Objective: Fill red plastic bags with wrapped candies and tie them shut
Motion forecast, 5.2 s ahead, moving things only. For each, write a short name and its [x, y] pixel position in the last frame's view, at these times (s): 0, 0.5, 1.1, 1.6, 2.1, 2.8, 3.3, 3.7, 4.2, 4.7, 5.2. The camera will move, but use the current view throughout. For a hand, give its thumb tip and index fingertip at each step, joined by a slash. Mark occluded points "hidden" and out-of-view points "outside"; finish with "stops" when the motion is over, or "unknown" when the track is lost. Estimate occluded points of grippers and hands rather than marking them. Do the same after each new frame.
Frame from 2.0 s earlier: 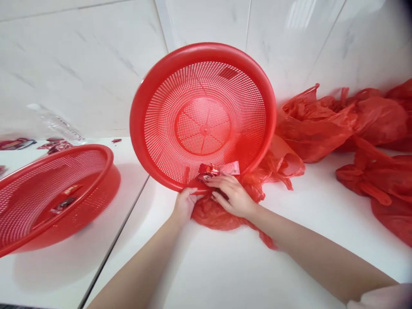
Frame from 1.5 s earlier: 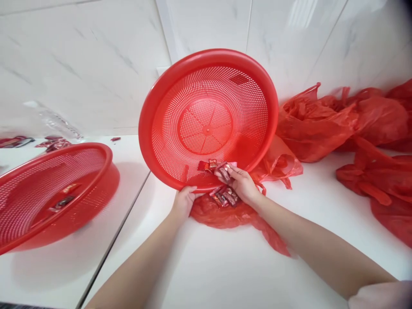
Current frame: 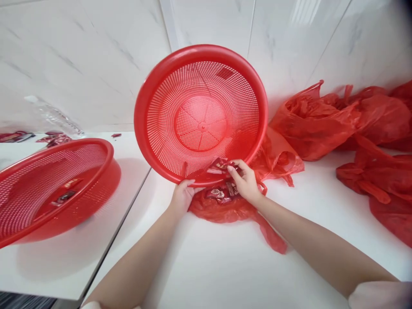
small red plastic colander: [202, 118] [183, 121] [189, 121] [190, 122] [192, 122] [189, 111] [209, 100] [181, 130] [169, 140] [170, 143] [170, 143]
bunch of dark red wrapped candies: [221, 182] [217, 184] [218, 187] [218, 192] [220, 189] [218, 189] [230, 201] stops
pink candy packet: [211, 161] [211, 161] [211, 161] [211, 161] [211, 161] [211, 161] [219, 155] [221, 170] [248, 169] [245, 153] [224, 201]
left hand: [196, 180]/[199, 169] [187, 176]/[193, 170] [190, 177]/[197, 171] [190, 177]/[196, 170] [190, 178]/[196, 171] [192, 178]/[198, 166] [193, 180]/[191, 167] [171, 171]/[175, 166] [154, 164]/[151, 164] [154, 169]/[136, 162] [211, 196]/[208, 211]
right hand: [229, 168]/[227, 167] [224, 172]/[225, 175] [221, 175]/[216, 164] [219, 181]/[225, 183] [226, 177]/[233, 183] [221, 188]/[218, 177] [222, 179]/[215, 167] [233, 164]/[228, 157] [239, 160]/[237, 160] [235, 167]/[241, 178] [222, 186]/[231, 196]

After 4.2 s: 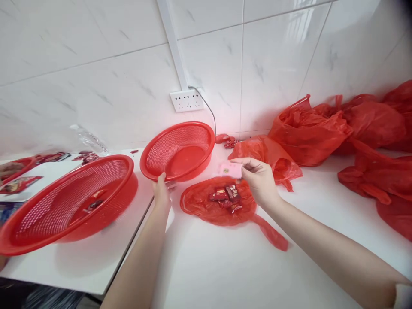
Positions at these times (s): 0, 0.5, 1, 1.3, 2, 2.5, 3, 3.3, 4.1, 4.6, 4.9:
pink candy packet: [231, 169] [223, 158] [218, 194] [217, 196] [217, 199] [219, 199] [216, 196] [213, 192] [213, 197] [214, 190] [213, 192]
left hand: [167, 174]/[164, 174] [167, 177]/[153, 172] [213, 198]/[212, 211] [218, 199]/[216, 213] [219, 201]/[217, 214] [221, 202]/[220, 212] [218, 197]/[216, 211] [209, 191]/[214, 202] [212, 193]/[209, 200] [208, 191]/[210, 194] [208, 192]/[206, 199]
right hand: [233, 166]/[233, 166] [229, 171]/[236, 180] [221, 188]/[229, 197] [218, 191]/[227, 198] [219, 197]/[224, 201] [219, 198]/[224, 202] [216, 193]/[221, 199] [218, 187]/[224, 196] [216, 192]/[223, 201] [218, 184]/[225, 192] [217, 187]/[225, 196]

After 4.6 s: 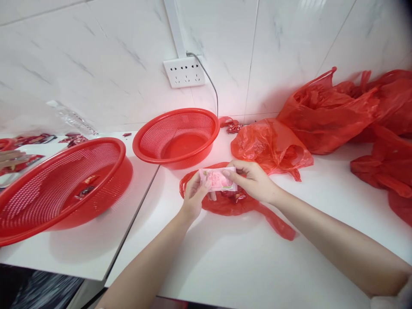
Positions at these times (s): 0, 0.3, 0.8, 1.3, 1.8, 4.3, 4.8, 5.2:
red plastic bag: [223, 199] [223, 199] [223, 199] [223, 199] [223, 199] [212, 208] [239, 198] [266, 194]
pink candy packet: [218, 179] [216, 182] [218, 180] [218, 178] [234, 194] hidden hidden hidden
left hand: [211, 180]/[213, 184] [210, 181]/[208, 189] [210, 181]/[212, 186] [124, 172]/[149, 171] [86, 182]/[110, 182] [169, 173]/[167, 181] [184, 156]/[183, 164] [182, 128]/[172, 144]
right hand: [223, 174]/[230, 182] [221, 176]/[230, 186] [223, 175]/[228, 183] [225, 173]/[230, 180] [235, 175]/[234, 167] [192, 190]/[183, 159] [264, 144]/[257, 134] [316, 108]/[312, 85]

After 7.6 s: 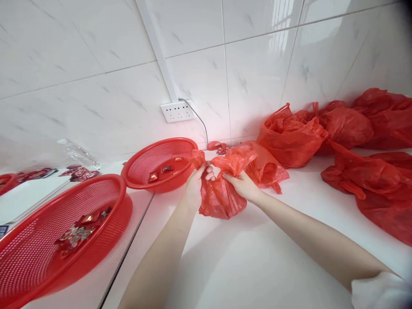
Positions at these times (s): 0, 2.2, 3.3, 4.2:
red plastic bag: [221, 192] [223, 206] [216, 186] [223, 202]
left hand: [208, 165]/[209, 167] [233, 181]/[233, 178] [211, 162]/[221, 160] [225, 194]/[227, 187]
right hand: [222, 174]/[220, 169] [230, 178]/[225, 180] [229, 237]/[249, 229] [232, 190]/[223, 182]

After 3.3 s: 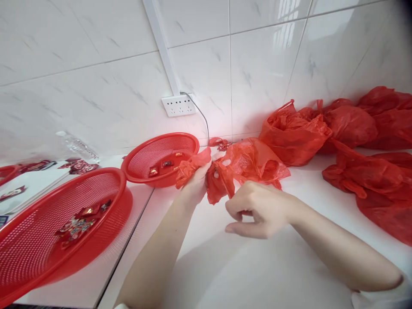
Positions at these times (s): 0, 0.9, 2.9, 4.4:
red plastic bag: [218, 181] [224, 197] [224, 198] [233, 191]
left hand: [213, 157]/[223, 155] [227, 189]/[228, 182] [223, 188]/[232, 188] [204, 169]/[200, 180]
right hand: [230, 231]/[251, 224] [234, 185]/[224, 178] [237, 181]/[232, 171] [231, 184]/[236, 182]

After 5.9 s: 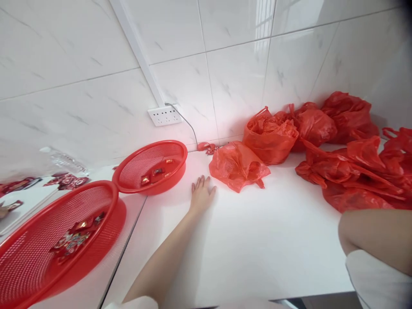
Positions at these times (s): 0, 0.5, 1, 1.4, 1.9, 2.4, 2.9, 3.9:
crumpled red plastic bag: hidden hidden hidden [237, 174] [228, 180] [229, 182] [225, 184] [227, 204]

